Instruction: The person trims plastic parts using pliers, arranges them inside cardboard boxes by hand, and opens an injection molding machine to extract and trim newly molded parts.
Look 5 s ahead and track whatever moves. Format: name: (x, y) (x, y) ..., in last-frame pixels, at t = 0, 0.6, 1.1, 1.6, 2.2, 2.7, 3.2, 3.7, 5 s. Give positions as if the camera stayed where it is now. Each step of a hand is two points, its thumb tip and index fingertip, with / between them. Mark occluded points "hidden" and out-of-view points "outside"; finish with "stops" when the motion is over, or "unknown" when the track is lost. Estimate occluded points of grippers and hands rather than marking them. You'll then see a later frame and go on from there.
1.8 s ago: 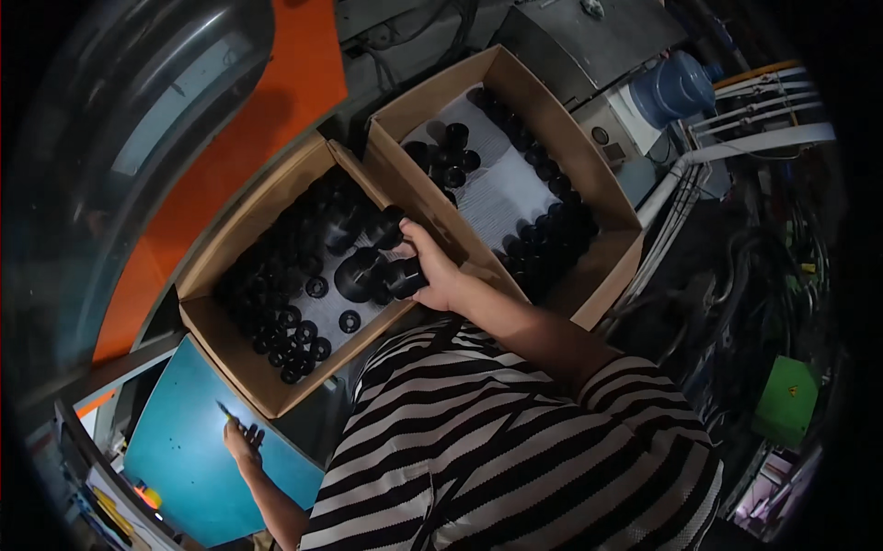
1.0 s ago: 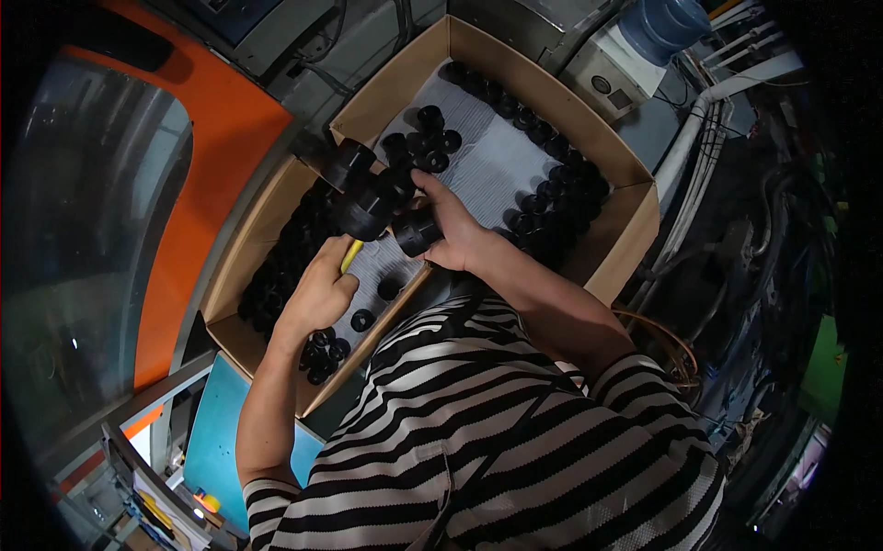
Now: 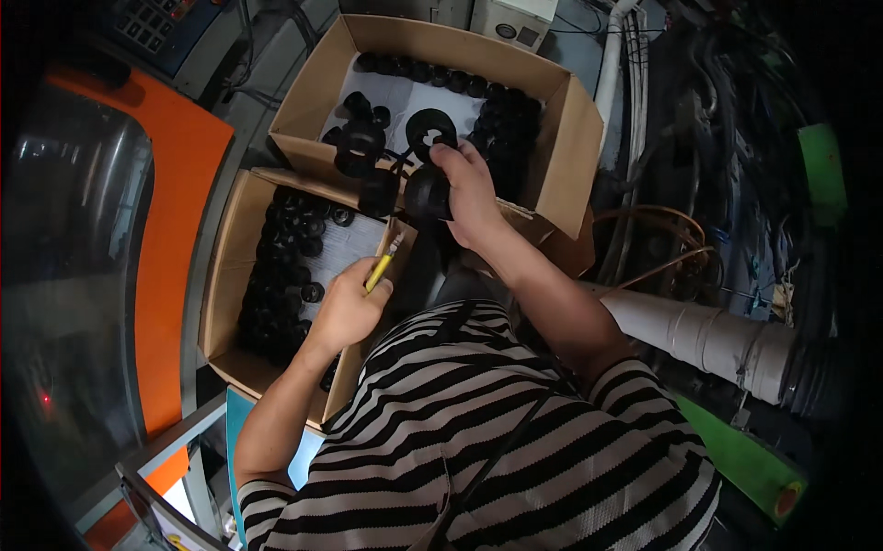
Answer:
yellow-handled cutting pliers: (385, 262) (376, 206) (453, 231) (429, 296) (354, 180) (325, 109) (338, 138) (361, 117) (360, 98)
black molded parts on a runner: (400, 165) (404, 129) (482, 160) (450, 237) (412, 155) (376, 123) (375, 93) (381, 87) (375, 70)
left hand: (384, 277)/(379, 263) (365, 243)/(355, 204) (422, 254)/(427, 220) (428, 304)/(421, 289) (396, 186)/(379, 188) (357, 136)/(346, 145) (338, 162)/(329, 150) (357, 152)/(350, 129) (366, 129)/(353, 118)
right hand: (432, 150)/(426, 146) (432, 138)/(449, 99) (502, 181)/(524, 139) (466, 250)/(482, 217) (451, 123)/(440, 130) (373, 84)/(369, 94) (403, 54)/(392, 72) (398, 50)/(389, 68) (404, 69)/(384, 91)

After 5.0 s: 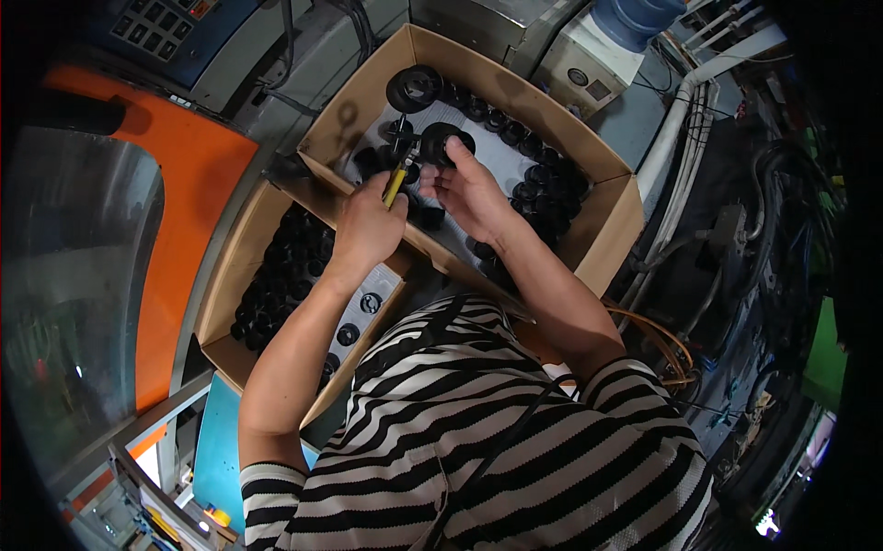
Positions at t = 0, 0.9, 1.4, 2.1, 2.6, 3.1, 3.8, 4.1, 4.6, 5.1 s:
yellow-handled cutting pliers: (399, 176) (394, 183) (375, 177) (371, 186) (348, 294) (261, 420) (291, 454) stops
black molded parts on a runner: (425, 127) (425, 135) (407, 164) (405, 170) (373, 274) (480, 161) hidden hidden hidden hidden
left hand: (399, 196)/(388, 174) (389, 200)/(379, 175) (379, 201)/(368, 176) (373, 204)/(365, 186) (358, 294)/(352, 292) (273, 414)/(269, 422) (277, 398)/(264, 393) (312, 361)/(290, 346) stops
right hand: (456, 139)/(429, 153) (442, 86)/(421, 106) (415, 133)/(405, 154) (409, 147)/(406, 170) (361, 256)/(371, 269) (468, 150)/(475, 156) (310, 306)/(308, 303) (297, 314)/(299, 310) (549, 351)/(545, 355) (529, 321)/(527, 316)

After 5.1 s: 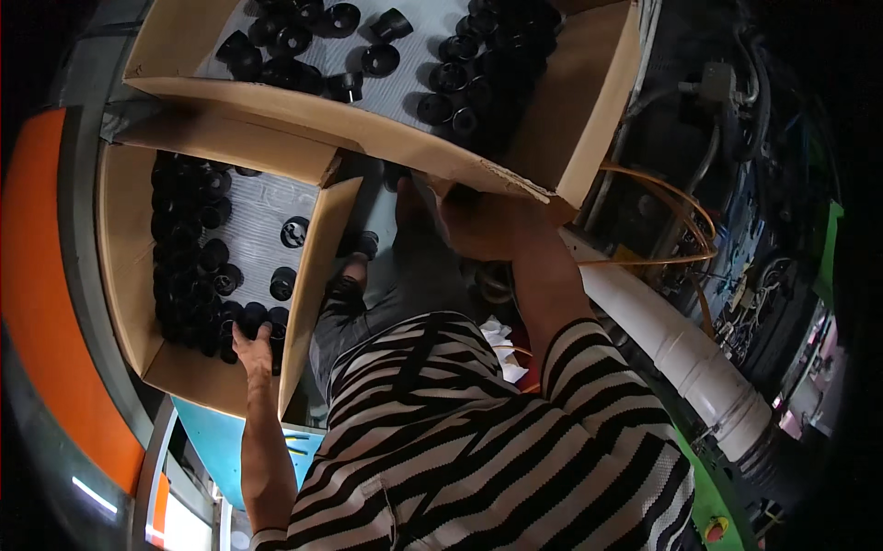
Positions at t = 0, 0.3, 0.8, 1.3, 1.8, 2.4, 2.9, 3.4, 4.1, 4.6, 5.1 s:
handful of black plastic caps: (254, 325) (254, 325) (257, 321) (253, 350) (192, 46) (259, 26) (259, 26) (259, 26) (259, 26) (259, 26) hidden
black plastic cap: hidden hidden hidden hidden hidden (242, 267) (271, 259) (279, 250) outside (390, 34) (401, 1)
handful of black plastic caps: hidden hidden hidden hidden hidden hidden hidden (232, 286) (232, 286) (242, 271) (159, 104)
left hand: (266, 323)/(233, 317) (280, 313)/(238, 314) (280, 314)/(251, 309) (252, 342)/(232, 341) (167, 77)/(137, 48) (170, 255)/(154, 247) (218, 273)/(185, 267) (209, 298)/(184, 282) (219, 290)/(193, 277) (243, 276)/(227, 264) (147, 114)/(140, 104)
right hand: (512, 196)/(507, 190) (494, 175)/(497, 163) (280, 268)/(261, 257) (254, 268)/(236, 268) (235, 256)/(223, 251) (242, 265)/(235, 258) (272, 255)/(256, 252) (285, 266)/(283, 254) outside (386, 42)/(394, 7) (397, 12)/outside

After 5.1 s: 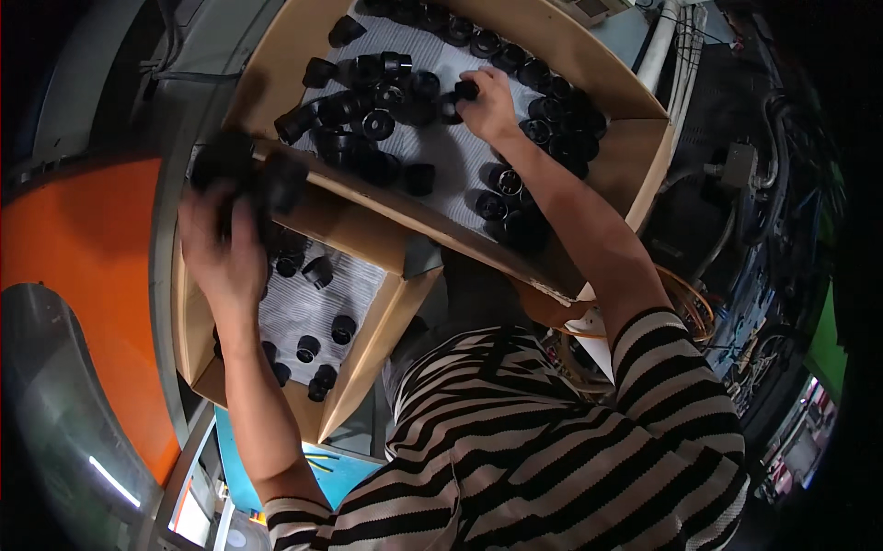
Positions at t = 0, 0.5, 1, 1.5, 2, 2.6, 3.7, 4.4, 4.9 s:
handful of black plastic caps: (246, 174) (339, 109) (339, 109) (339, 109) (339, 109) (339, 109) hidden hidden hidden
handful of black plastic caps: (322, 382) (322, 382) (321, 359) (316, 369) (321, 365) (244, 372) (520, 79) hidden hidden
black plastic cap: (319, 271) (319, 271) (319, 271) (321, 260) (326, 277) (302, 305) (487, 161) (479, 197) (488, 189)
left hand: (248, 199)/(238, 185) (242, 188)/(229, 174) (319, 347)/(297, 335) (335, 375)/(305, 362) (327, 363)/(311, 348) (252, 374)/(224, 357) (503, 85)/(495, 68) (488, 132)/(482, 118) (490, 117)/(487, 101)
right hand: (460, 104)/(461, 77) (485, 170)/(475, 154) (349, 237)/(334, 222) (334, 305)/(325, 294) (348, 320)/(348, 307) (306, 334)/(310, 328) (510, 165)/(510, 166) (502, 199)/(504, 200) (509, 195)/(507, 194)

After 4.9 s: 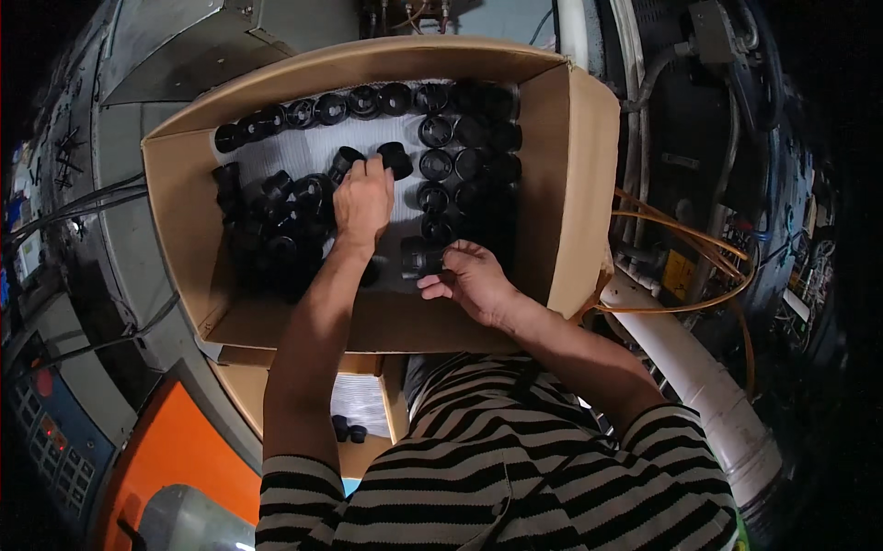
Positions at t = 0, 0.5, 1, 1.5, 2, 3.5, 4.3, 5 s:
black plastic cap: (421, 256) (417, 262) (427, 225) (391, 259) (389, 249) (403, 227) (404, 230) hidden
black plastic cap: (395, 160) (398, 130) stops
black plastic cap: hidden hidden (372, 140) (390, 172) (407, 164) stops
black plastic cap: hidden hidden hidden hidden hidden (363, 233) (398, 260) (397, 240)
left hand: (393, 172)/(380, 157) (391, 130)/(375, 135) (382, 138)/(368, 140) (379, 169)/(366, 168) (388, 158)/(371, 159) (368, 231)/(354, 229) (388, 253)/(376, 253) (356, 226)/(347, 223)
right hand: (440, 256)/(440, 254) (438, 260)/(437, 258) (440, 234)/(433, 235) (395, 239)/(386, 244) (370, 278)/(384, 247) (419, 244)/(417, 237) (440, 233)/(437, 213) (396, 252)/(391, 225)

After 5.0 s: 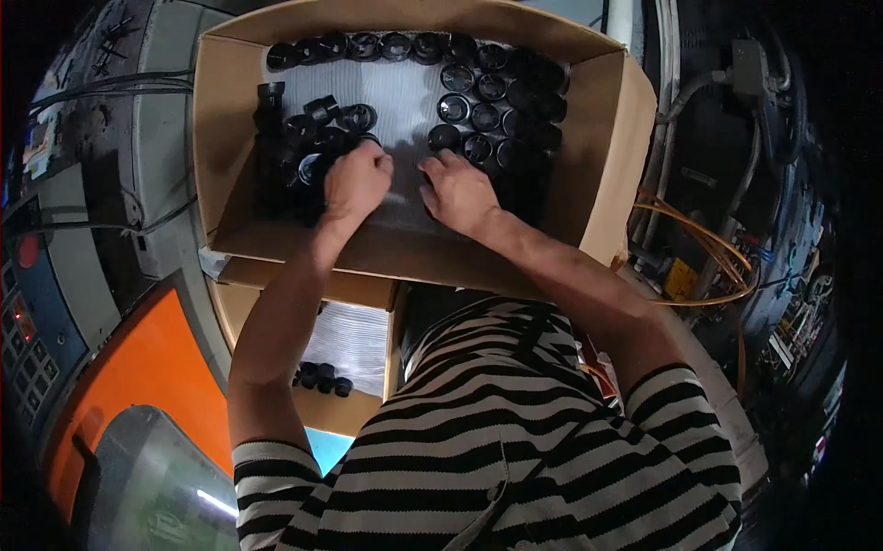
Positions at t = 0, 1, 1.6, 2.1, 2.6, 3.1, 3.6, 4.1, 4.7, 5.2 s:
black plastic cap: (430, 179) (436, 205) (436, 205) (436, 205) (436, 205) (436, 205) (436, 205) (436, 205) (436, 205) hidden
black plastic cap: (366, 143) (419, 77) stops
black plastic cap: hidden (437, 152) (439, 159) (408, 114) (412, 113) stops
black plastic cap: hidden hidden hidden (358, 138) (375, 127) (379, 123) (392, 137) (416, 140) stops
left hand: (389, 161)/(380, 158) (429, 83)/(405, 66) (416, 91)/(401, 73) (375, 161)/(367, 141) (380, 146)/(379, 111) (382, 136)/(374, 128) (394, 152)/(384, 139) (410, 159)/(407, 147) (376, 155)/(376, 147) (319, 185)/(312, 176)
right hand: (426, 192)/(425, 166) (437, 175)/(428, 141) (433, 182)/(433, 144) (411, 133)/(401, 111) (413, 121)/(414, 101) (416, 88)/(421, 83) (411, 114)/(409, 104) (422, 115)/(414, 108) (406, 133)/(392, 118) (339, 192)/(347, 167)

